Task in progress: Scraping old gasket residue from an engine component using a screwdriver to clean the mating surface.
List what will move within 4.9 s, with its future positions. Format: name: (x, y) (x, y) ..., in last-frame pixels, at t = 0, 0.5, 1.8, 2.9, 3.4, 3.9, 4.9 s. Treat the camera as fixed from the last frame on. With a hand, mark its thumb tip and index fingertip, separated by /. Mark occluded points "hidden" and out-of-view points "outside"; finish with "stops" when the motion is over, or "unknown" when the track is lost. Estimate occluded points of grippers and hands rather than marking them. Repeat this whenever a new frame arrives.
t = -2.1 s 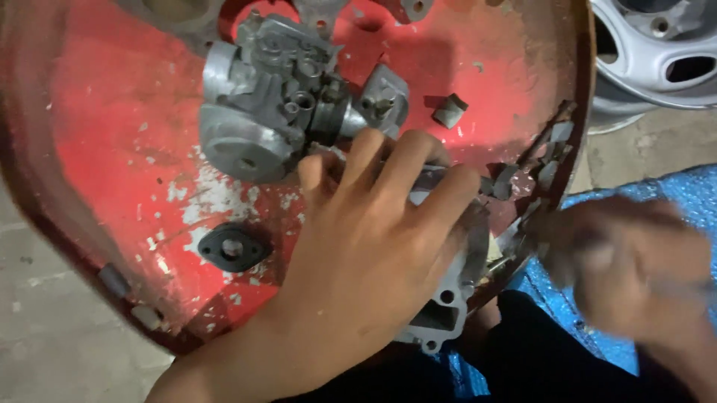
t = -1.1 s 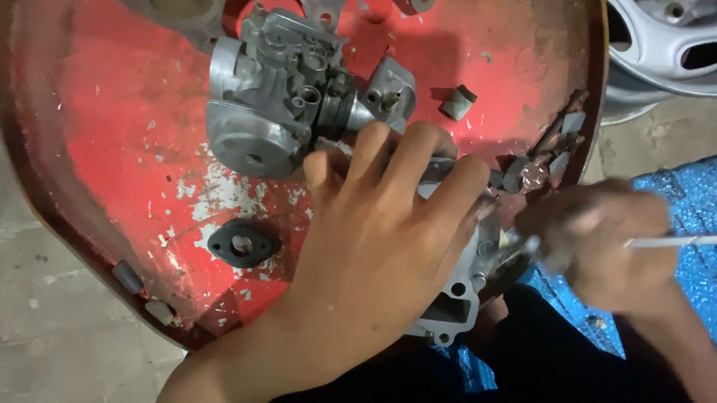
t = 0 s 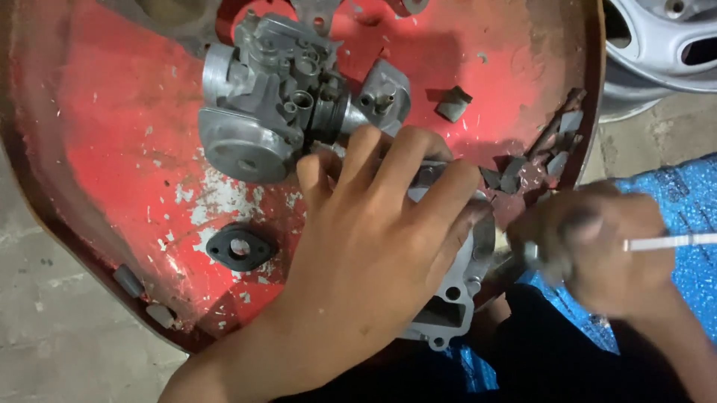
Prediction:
long steel screwdriver: (618, 246) (612, 253) (606, 268) (627, 320) (628, 312) (650, 331) (624, 359)
left hand: (445, 200)/(451, 198) (458, 200)/(453, 199) (430, 215)/(451, 197) (466, 208)/(451, 202) (474, 213)/(454, 202) stops
right hand: (587, 207)/(569, 266) (598, 217)/(573, 270) (555, 253)/(551, 287) (546, 294)/(547, 331) (560, 290)/(543, 320) (592, 310)/(544, 333) (554, 304)/(523, 322)

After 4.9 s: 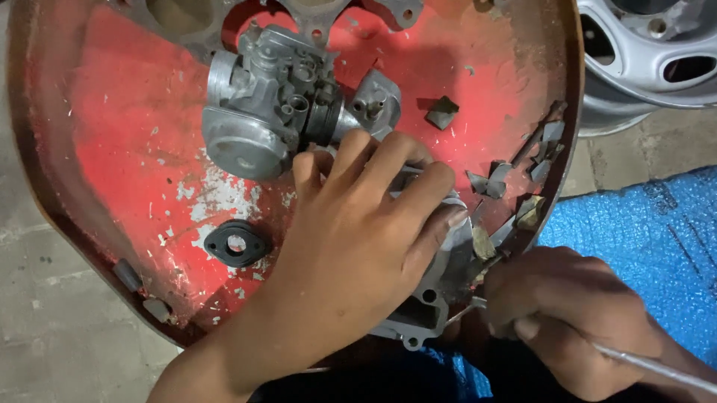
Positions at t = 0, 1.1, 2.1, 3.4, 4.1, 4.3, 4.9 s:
long steel screwdriver: (594, 347) (603, 318) (599, 292) (589, 304) (600, 269) (600, 277) (600, 283)
left hand: (452, 210)/(433, 197) (447, 206)/(434, 198) (447, 204)/(434, 198) (407, 216)/(430, 197) (439, 205)/(434, 196) (442, 201)/(432, 196) (427, 214)/(430, 198)
right hand: (530, 295)/(503, 315) (536, 281)/(542, 311) (557, 262)/(521, 286) (545, 276)/(519, 286) (582, 229)/(545, 248) (555, 252)/(528, 280) (570, 248)/(539, 265)

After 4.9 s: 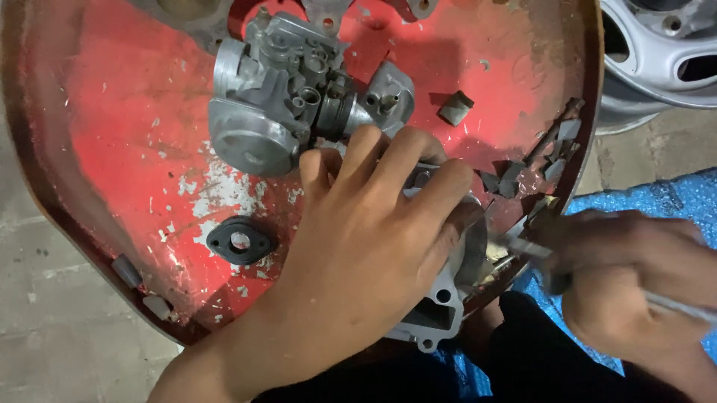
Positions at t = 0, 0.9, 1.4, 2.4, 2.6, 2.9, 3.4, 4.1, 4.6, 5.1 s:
long steel screwdriver: (623, 288) (602, 337) (610, 328) (613, 335) (615, 301) (618, 328) (624, 301) (647, 295) (624, 334) (624, 337)
left hand: (441, 213)/(447, 197) (464, 202)/(447, 196) (462, 205)/(447, 198) (464, 205)/(448, 198) (458, 202)/(446, 196) (461, 202)/(447, 197) (449, 207)/(448, 199) (438, 206)/(445, 201) (457, 205)/(449, 202) (470, 206)/(450, 201)
right hand: (590, 251)/(557, 267) (541, 306)/(527, 319) (564, 314)/(533, 329) (562, 311)/(532, 314) (571, 305)/(537, 290) (557, 306)/(531, 303) (575, 298)/(544, 305) (590, 267)/(588, 297) (563, 317)/(546, 328) (563, 314)/(561, 336)

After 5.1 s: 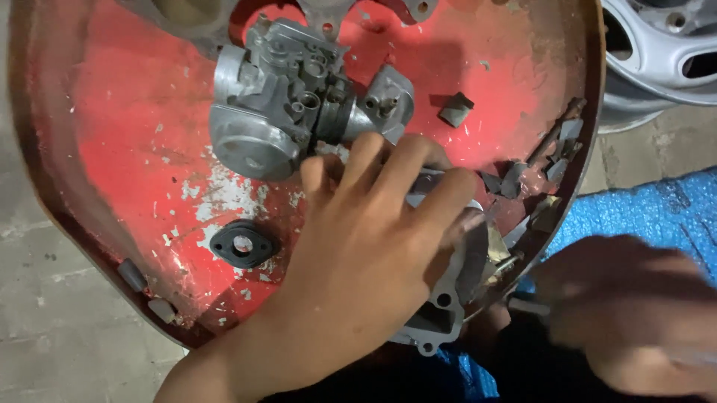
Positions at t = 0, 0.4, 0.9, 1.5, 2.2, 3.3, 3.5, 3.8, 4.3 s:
long steel screwdriver: (627, 339) (613, 332) (618, 312) (620, 314) (654, 305) (641, 276) (631, 281) (609, 328) (607, 332)
left hand: (470, 209)/(450, 205) (449, 209)/(447, 203) (450, 213)/(451, 204) (419, 214)/(450, 208) (442, 212)/(451, 204) (435, 216)/(451, 204) (460, 211)/(457, 202) (478, 220)/(468, 212) (476, 224)/(470, 216)
right hand: (565, 317)/(564, 338) (563, 316)/(541, 316) (576, 316)/(538, 310) (584, 320)/(545, 319) (582, 278)/(568, 294) (588, 231)/(581, 260) (616, 233)/(584, 248) (528, 290)/(530, 267) (544, 315)/(545, 302)

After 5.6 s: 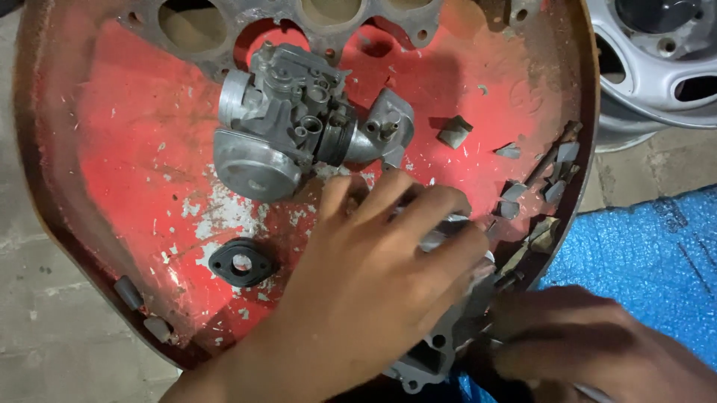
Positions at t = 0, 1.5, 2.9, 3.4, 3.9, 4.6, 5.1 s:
gray metal engine cylinder block: (417, 294) (418, 301) (416, 300) (416, 297) (421, 297) (412, 287) (399, 289)
long steel screwdriver: (560, 377) (614, 399) (623, 370) (604, 328) (600, 310) (590, 302) (596, 304)
left hand: (468, 246)/(469, 239) (470, 258)/(470, 246) (466, 258)/(471, 251) (454, 245)/(462, 257) (487, 274)/(468, 248) (425, 288)/(480, 228) (383, 245)/(456, 194)
right hand: (521, 391)/(509, 386) (559, 377)/(532, 394) (558, 346)/(552, 372) (540, 317)/(529, 336) (540, 307)/(525, 330) (525, 358)/(518, 337) (549, 311)/(504, 284)

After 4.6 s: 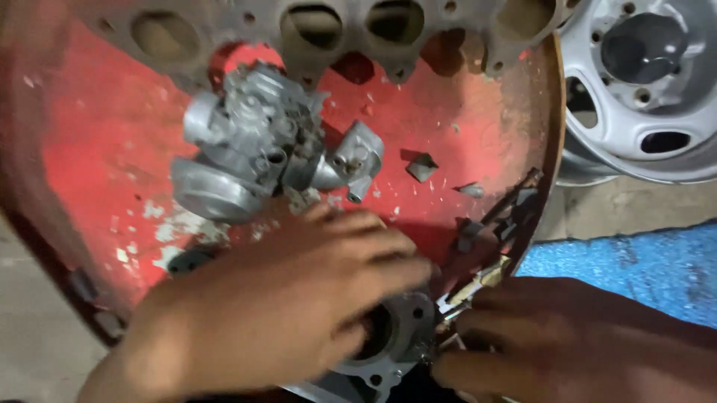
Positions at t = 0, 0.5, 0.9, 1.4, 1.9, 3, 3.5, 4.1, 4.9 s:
gray metal engine cylinder block: (358, 330) (346, 331) (325, 320) (311, 323) (325, 298) (337, 295) (339, 292) (338, 294) (337, 298)
long steel screwdriver: (515, 364) (523, 364) (506, 357) (516, 397) outside outside (548, 347) (551, 346) (515, 399)
left hand: (371, 333)/(430, 280) (337, 287)/(410, 248) (307, 275)/(376, 234) (329, 292)/(385, 250) (406, 255)/(423, 216) (401, 258)/(411, 233) (387, 255)/(408, 232) (392, 251)/(396, 236) (381, 250)/(394, 236)
right hand: outside/(451, 385) (483, 363)/(449, 330) (453, 354)/(432, 334) (448, 376)/(427, 358) (476, 402)/(462, 393) (460, 355)/(434, 382) (506, 334)/(450, 295) (533, 346)/(484, 334) (468, 368)/(453, 366)

